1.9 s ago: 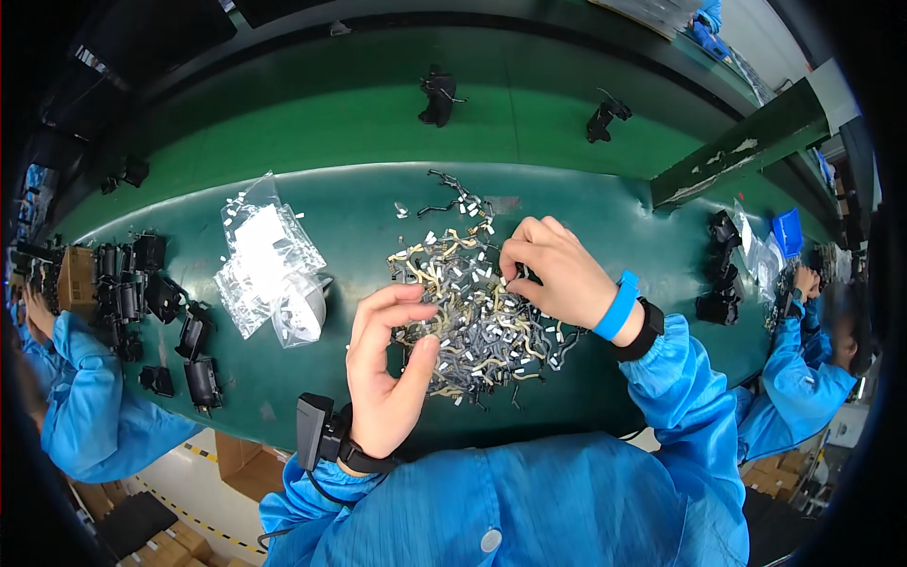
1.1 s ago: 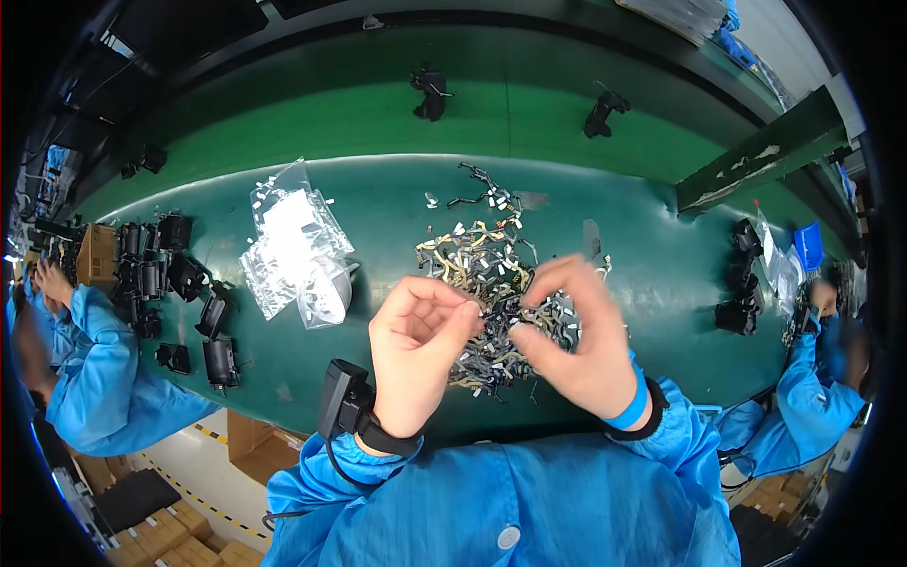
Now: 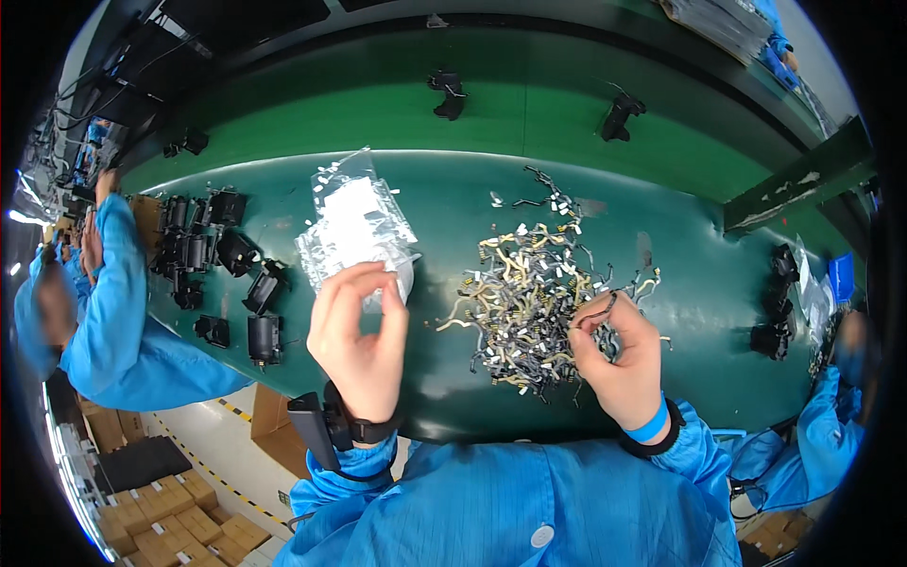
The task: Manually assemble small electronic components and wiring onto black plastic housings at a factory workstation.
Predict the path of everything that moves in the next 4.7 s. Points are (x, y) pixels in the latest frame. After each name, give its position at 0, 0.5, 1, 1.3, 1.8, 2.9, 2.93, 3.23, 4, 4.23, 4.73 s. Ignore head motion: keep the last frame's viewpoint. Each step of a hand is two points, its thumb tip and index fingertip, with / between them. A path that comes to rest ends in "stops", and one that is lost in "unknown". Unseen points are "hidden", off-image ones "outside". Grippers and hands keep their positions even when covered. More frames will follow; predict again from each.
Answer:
black plastic housing: (768, 340) (768, 340) (768, 340) (768, 340) (768, 340) (628, 305) (622, 304) (610, 310) (613, 304) (605, 310) (592, 317)
short dark connector wire: (601, 312) (606, 307) (594, 317) (564, 349) (518, 354) (575, 300) (578, 301) (581, 296) (594, 309) (586, 294) (567, 314)
left hand: (390, 289)/(388, 281) (353, 280)/(351, 270) (394, 300)/(395, 282) (529, 379)/(548, 362) (501, 359)/(519, 354) (525, 357)/(555, 291) (524, 364)/(563, 290) (525, 365)/(581, 295) (548, 379)/(590, 312) (535, 376)/(579, 302) (528, 387)/(553, 314)
right hand: (571, 338)/(584, 334) (581, 331)/(592, 326) (578, 339)/(587, 337) (567, 369)/(562, 375) (714, 342)/(739, 327) (610, 344)/(679, 271) (598, 347)/(667, 270) (565, 353)/(661, 283) (573, 343)/(659, 277) (574, 352)/(653, 279) (580, 358)/(622, 292)

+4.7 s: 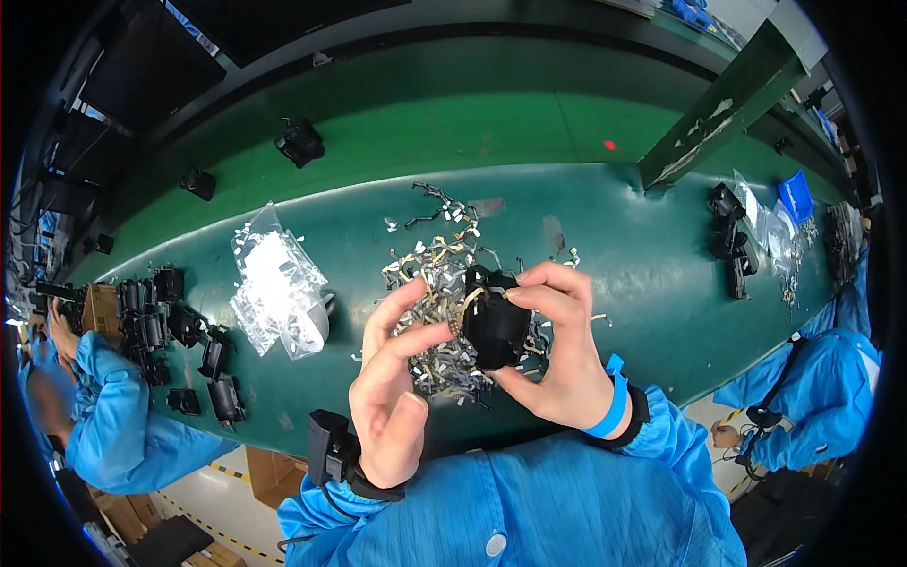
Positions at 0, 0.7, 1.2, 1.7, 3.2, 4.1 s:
black plastic housing: (496, 320) (497, 324) (465, 356) (461, 356) (474, 331) (453, 347)
short dark connector wire: (452, 327) (448, 340) (405, 356) (404, 356) (436, 364) hidden
left hand: (420, 407)/(446, 328) (418, 401)/(440, 339) (439, 347)/(391, 347) (437, 347)/(398, 347) (463, 380)/(464, 326) (483, 378)/(439, 338)
right hand: (504, 360)/(512, 290) (498, 366)/(527, 292) (468, 397)/(479, 335) (466, 396)/(470, 334) (477, 376)/(494, 303) (496, 348)/(498, 336)

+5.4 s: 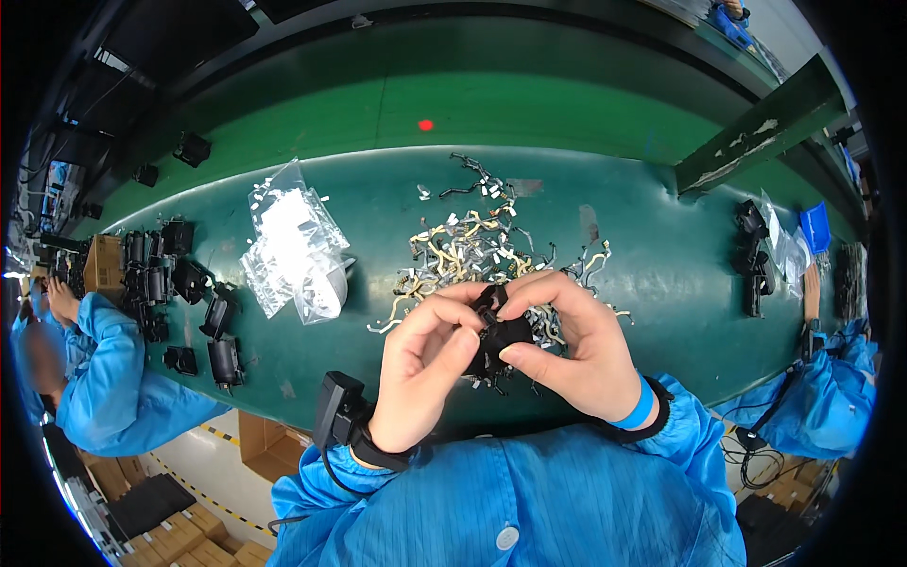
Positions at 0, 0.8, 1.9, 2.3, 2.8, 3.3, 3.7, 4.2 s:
black plastic housing: (495, 333) (495, 340) (503, 343) (500, 346) (495, 355) (467, 262) (527, 77) (431, 80)
short dark connector wire: (469, 333) (478, 350) (489, 343) (484, 341) (484, 345) (480, 262) hidden hidden
left hand: (483, 345)/(478, 328) (476, 354)/(465, 347) (474, 353)/(473, 341) (467, 350)/(462, 336) (472, 362)/(463, 346) (454, 314)/(448, 281) (434, 319)/(425, 283) (441, 317)/(441, 290)
right hand: (505, 355)/(509, 314) (508, 374)/(511, 349) (516, 375)/(523, 348) (513, 380)/(519, 342) (512, 380)/(508, 329) (495, 275)/(486, 226) (533, 77)/(539, 53) (516, 219)/(529, 212)

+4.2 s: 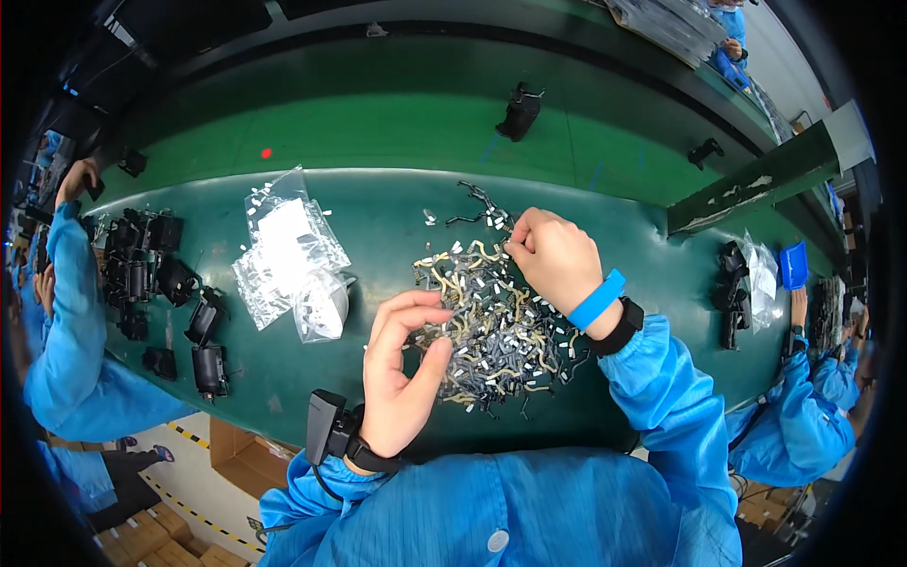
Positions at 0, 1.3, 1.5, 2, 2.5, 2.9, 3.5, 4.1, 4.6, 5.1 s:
short dark connector wire: (507, 238) (503, 335) (498, 350) (517, 341) (513, 349) (544, 330) (545, 324) (513, 381) (503, 389) (443, 353)
left hand: (443, 343)/(445, 317) (494, 356)/(489, 334) (488, 356)/(484, 350) (484, 361)/(484, 351) (468, 367)/(469, 362) (296, 315)/(295, 311) (292, 306)/(292, 299) (480, 394)/(497, 388) (478, 405)/(498, 404) (444, 368)/(435, 359)
right hand: (514, 249)/(526, 243) (509, 335)/(508, 329) (505, 354)/(504, 348) (503, 367)/(511, 360) (496, 369)/(509, 364) (519, 356)/(532, 352) (523, 358)/(536, 356) (524, 387)/(518, 396) (517, 401)/(520, 408) (720, 338)/(740, 334)

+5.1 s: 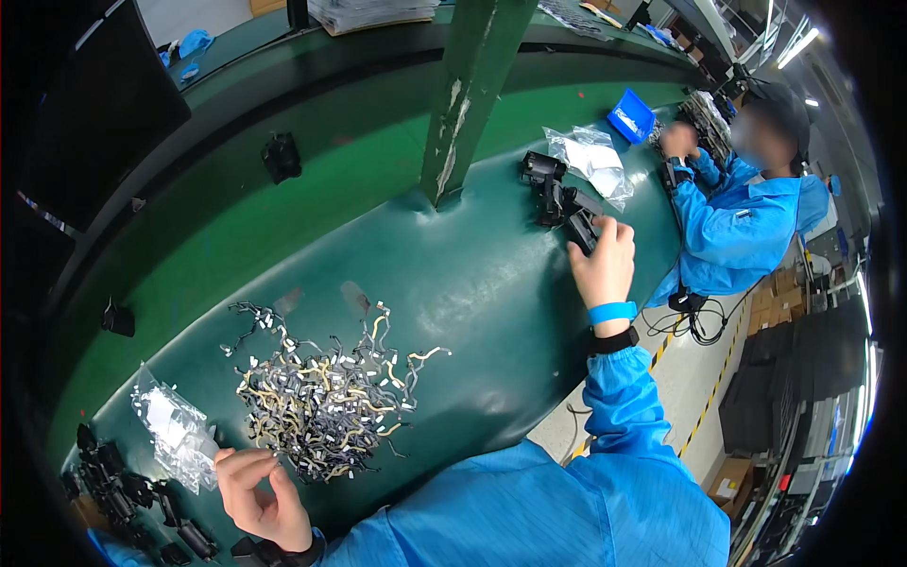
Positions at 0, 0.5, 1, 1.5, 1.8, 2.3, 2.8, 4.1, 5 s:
black plastic housing: (582, 231) (482, 295) (335, 418) (319, 440) (294, 402) (323, 382) (318, 393) (315, 397) (298, 417)
short dark connector wire: (274, 455) (274, 433) (219, 418) (219, 382) (217, 373) (202, 378) (249, 406) (273, 406) (275, 417)
left hand: (280, 465)/(272, 462) (282, 456)/(224, 411) (291, 450)/(195, 418) (291, 431)/(208, 385) (284, 420)/(213, 378) (281, 428)/(200, 392) (260, 489)/(256, 397) (283, 484)/(285, 405) (318, 465)/(274, 414)
right hand: (577, 246)/(596, 228) (524, 310)/(515, 306) (357, 402)/(317, 417) (336, 430)/(321, 421) (347, 456)/(307, 399) (342, 413)/(309, 350) (320, 433)/(323, 356) (325, 438)/(313, 362) (328, 449)/(283, 397)

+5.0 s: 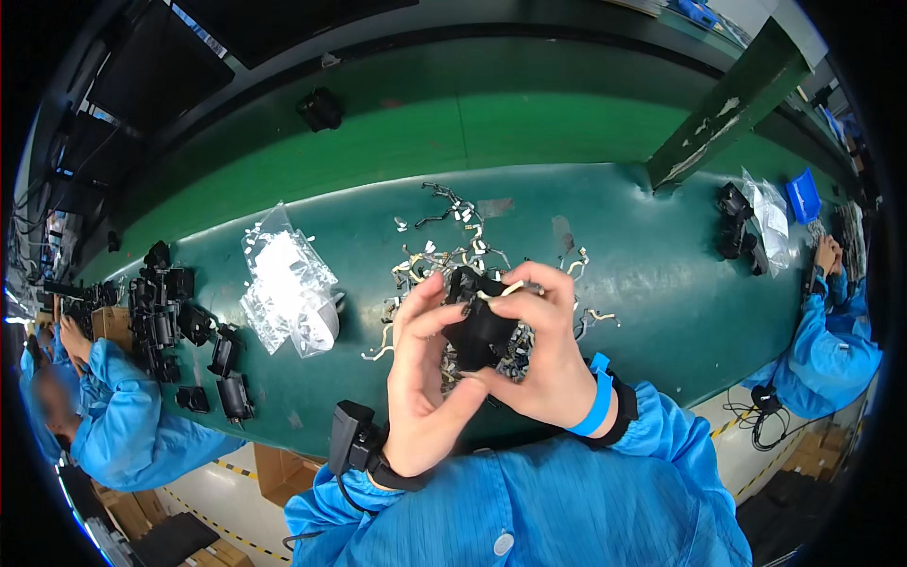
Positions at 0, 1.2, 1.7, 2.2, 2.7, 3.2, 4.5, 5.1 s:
black plastic housing: (479, 320) (482, 365) (470, 349) (471, 354) (471, 363) (479, 363) (485, 365) (491, 378)
short dark connector wire: (465, 309) hidden hidden (449, 347) (453, 355) (464, 365) (472, 371) (473, 385)
left hand: (485, 378)/(465, 307) (493, 407)/(466, 329) (481, 382)/(456, 339) (456, 355)/(453, 355) (456, 363)/(450, 365) (457, 370)/(448, 371) (460, 379)/(452, 367) (466, 396)/(463, 380)
right hand: (479, 366)/(496, 292) (537, 338)/(525, 330) (494, 369)/(493, 324) (493, 379)/(490, 346) (497, 384)/(489, 359) (497, 383)/(488, 367) (505, 383)/(505, 337) (509, 399)/(495, 350)

